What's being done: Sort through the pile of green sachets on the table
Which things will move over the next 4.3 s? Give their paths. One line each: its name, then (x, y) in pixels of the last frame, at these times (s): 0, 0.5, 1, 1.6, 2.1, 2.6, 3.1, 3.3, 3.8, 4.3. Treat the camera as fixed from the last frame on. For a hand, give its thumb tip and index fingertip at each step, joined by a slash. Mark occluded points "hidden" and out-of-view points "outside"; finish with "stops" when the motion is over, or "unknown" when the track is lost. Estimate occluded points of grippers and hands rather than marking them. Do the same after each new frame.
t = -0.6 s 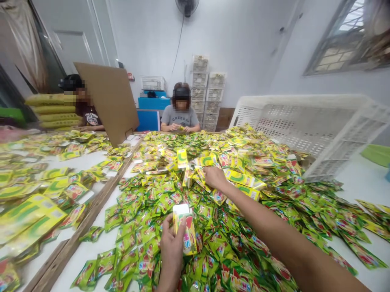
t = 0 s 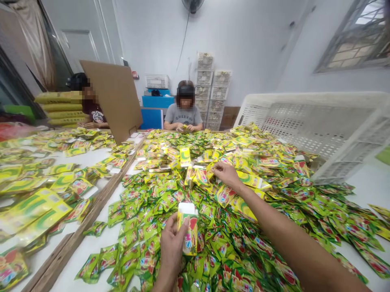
small yellow carton: (188, 230) (195, 241) (197, 243) (199, 247) (196, 245) (196, 248) (198, 256) (200, 255) (201, 251) (198, 255)
green sachet: hidden hidden hidden hidden hidden (224, 228) (208, 236) (213, 235) hidden hidden
left hand: (189, 219)/(183, 212) (197, 230)/(191, 222) (199, 233)/(196, 223) (201, 236)/(200, 227) (198, 230)/(193, 227) (200, 233)/(195, 230) (203, 238)/(202, 237) (202, 237)/(204, 238) (206, 243)/(201, 233) (203, 236)/(199, 230)
right hand: (214, 172)/(212, 173) (219, 217)/(219, 219) (212, 220)/(216, 211) (208, 229)/(213, 233) (219, 240)/(229, 242) (229, 223)/(228, 223) (210, 230)/(209, 235) (212, 232)/(211, 234) (206, 228)/(206, 218) (207, 231)/(209, 218)

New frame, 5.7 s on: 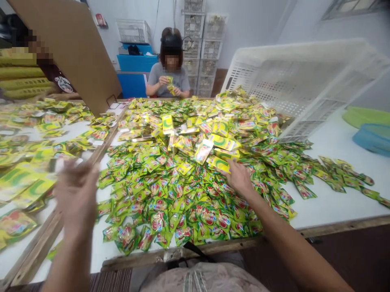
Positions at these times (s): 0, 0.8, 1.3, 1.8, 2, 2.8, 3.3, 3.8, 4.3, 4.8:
small yellow carton: (220, 165) (184, 181) (171, 193) (170, 195) (169, 196) (170, 199) (167, 198) (170, 199) (169, 195) (169, 204)
yellow sachet: hidden hidden hidden (189, 177) (188, 179) (176, 186) (174, 191) (175, 193) hidden hidden
green sachet: hidden hidden hidden hidden hidden hidden hidden hidden (197, 186) (183, 185)
left hand: (104, 167)/(79, 161) (185, 184)/(181, 179) (171, 194)/(171, 189) (166, 192)/(168, 189) (171, 187)/(168, 183) (177, 186)/(170, 193) (178, 189)/(172, 192) (184, 197)/(176, 187) (171, 202)/(165, 195) (175, 199)/(177, 198)
right hand: (224, 169)/(225, 162) (206, 196)/(207, 198) (201, 176)/(201, 178) (192, 171)/(193, 168) (190, 174)/(190, 174) (192, 186)/(197, 189) (197, 187)/(200, 192) (181, 192)/(182, 193) (193, 182)/(195, 185) (178, 189)/(184, 190)

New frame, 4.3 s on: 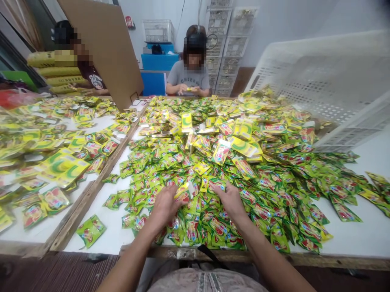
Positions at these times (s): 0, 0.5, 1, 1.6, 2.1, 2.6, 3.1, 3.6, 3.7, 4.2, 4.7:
small yellow carton: (185, 193) (187, 202) (189, 203) (188, 203) (183, 205) hidden hidden hidden hidden hidden hidden
green sachet: (214, 187) (200, 185) (201, 185) (196, 188) hidden hidden hidden hidden hidden hidden hidden
small bunch of yellow sachets: hidden hidden hidden hidden hidden hidden (192, 182) (191, 189) (190, 190) (190, 191) (194, 188)
left hand: (186, 200)/(181, 192) (192, 198)/(193, 197) (193, 196)/(194, 189) (192, 195)/(195, 189) (188, 196)/(191, 191) (139, 168)/(128, 161) (196, 185)/(189, 183) (190, 186)/(184, 184) (192, 187)/(187, 186) (195, 187)/(185, 191) (195, 184)/(190, 183)
right hand: (210, 183)/(212, 186) (196, 188)/(201, 190) (198, 183)/(206, 184) (198, 185)/(198, 192) (185, 198)/(185, 191) (206, 168)/(201, 166) (195, 183)/(196, 181) (200, 181)/(203, 183) (197, 185)/(198, 185) (197, 188)/(203, 195) (198, 182)/(204, 188)

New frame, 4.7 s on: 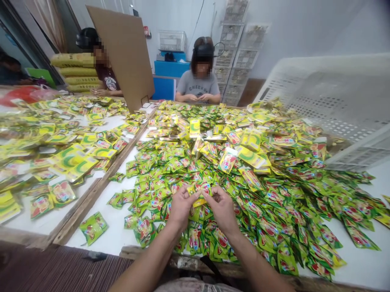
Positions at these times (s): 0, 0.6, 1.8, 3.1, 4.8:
small yellow carton: (229, 160) (229, 160) (232, 156) (203, 198) hidden
left hand: (201, 191)/(195, 189) (202, 194)/(198, 190) (233, 167)/(227, 154) (204, 195)/(201, 191) unknown
right hand: (204, 189)/(210, 196) (210, 190)/(209, 191) (255, 177)/(255, 178) (211, 185)/(217, 189) (256, 184)/(257, 177)

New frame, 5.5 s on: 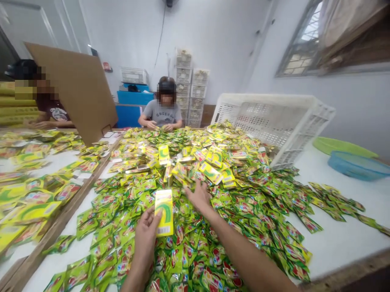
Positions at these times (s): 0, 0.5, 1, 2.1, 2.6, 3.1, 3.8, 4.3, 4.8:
small yellow carton: (164, 213) (162, 218) (172, 226) (185, 229) (190, 233) (193, 243) (187, 235) (183, 237) (183, 242)
yellow sachet: hidden hidden hidden hidden hidden hidden hidden (204, 212) (188, 220)
left hand: (162, 212)/(157, 207) (161, 215)/(157, 210) (172, 221)/(167, 214) (184, 224)/(181, 216) (193, 234)/(188, 223) (194, 235)/(190, 219) (187, 228)/(177, 213) (187, 231)/(181, 216) (188, 232)/(187, 220)
right hand: (185, 189)/(194, 182) (214, 199)/(218, 194) (208, 202)/(208, 198) (210, 207)/(207, 208) (198, 209)/(199, 214) (197, 221)/(196, 222) (211, 203)/(208, 204) (206, 209)/(205, 204) (190, 220)/(188, 216)

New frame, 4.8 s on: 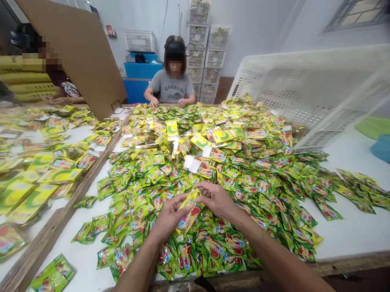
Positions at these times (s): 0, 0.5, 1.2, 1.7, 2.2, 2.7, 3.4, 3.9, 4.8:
small yellow carton: (190, 213) (188, 208) (65, 171) hidden hidden hidden hidden hidden hidden
yellow sachet: hidden hidden hidden hidden (145, 159) (164, 171) (187, 201) (182, 203) hidden
yellow sachet: hidden hidden hidden hidden hidden (182, 174) (217, 195) (251, 201) (220, 203)
left hand: (195, 205)/(195, 195) (192, 203)/(192, 193) (88, 170)/(71, 167) (144, 157)/(141, 161) (151, 163)/(147, 155) (167, 177)/(167, 171) (191, 199)/(182, 204) (220, 207)/(227, 199) (221, 203)/(211, 201)
right hand: (197, 194)/(196, 191) (198, 195)/(194, 196) (186, 191)/(185, 186) (161, 148)/(161, 149) (160, 157)/(156, 151) (181, 171)/(179, 166) (215, 191)/(214, 187) (245, 199)/(245, 197) (219, 204)/(219, 189)

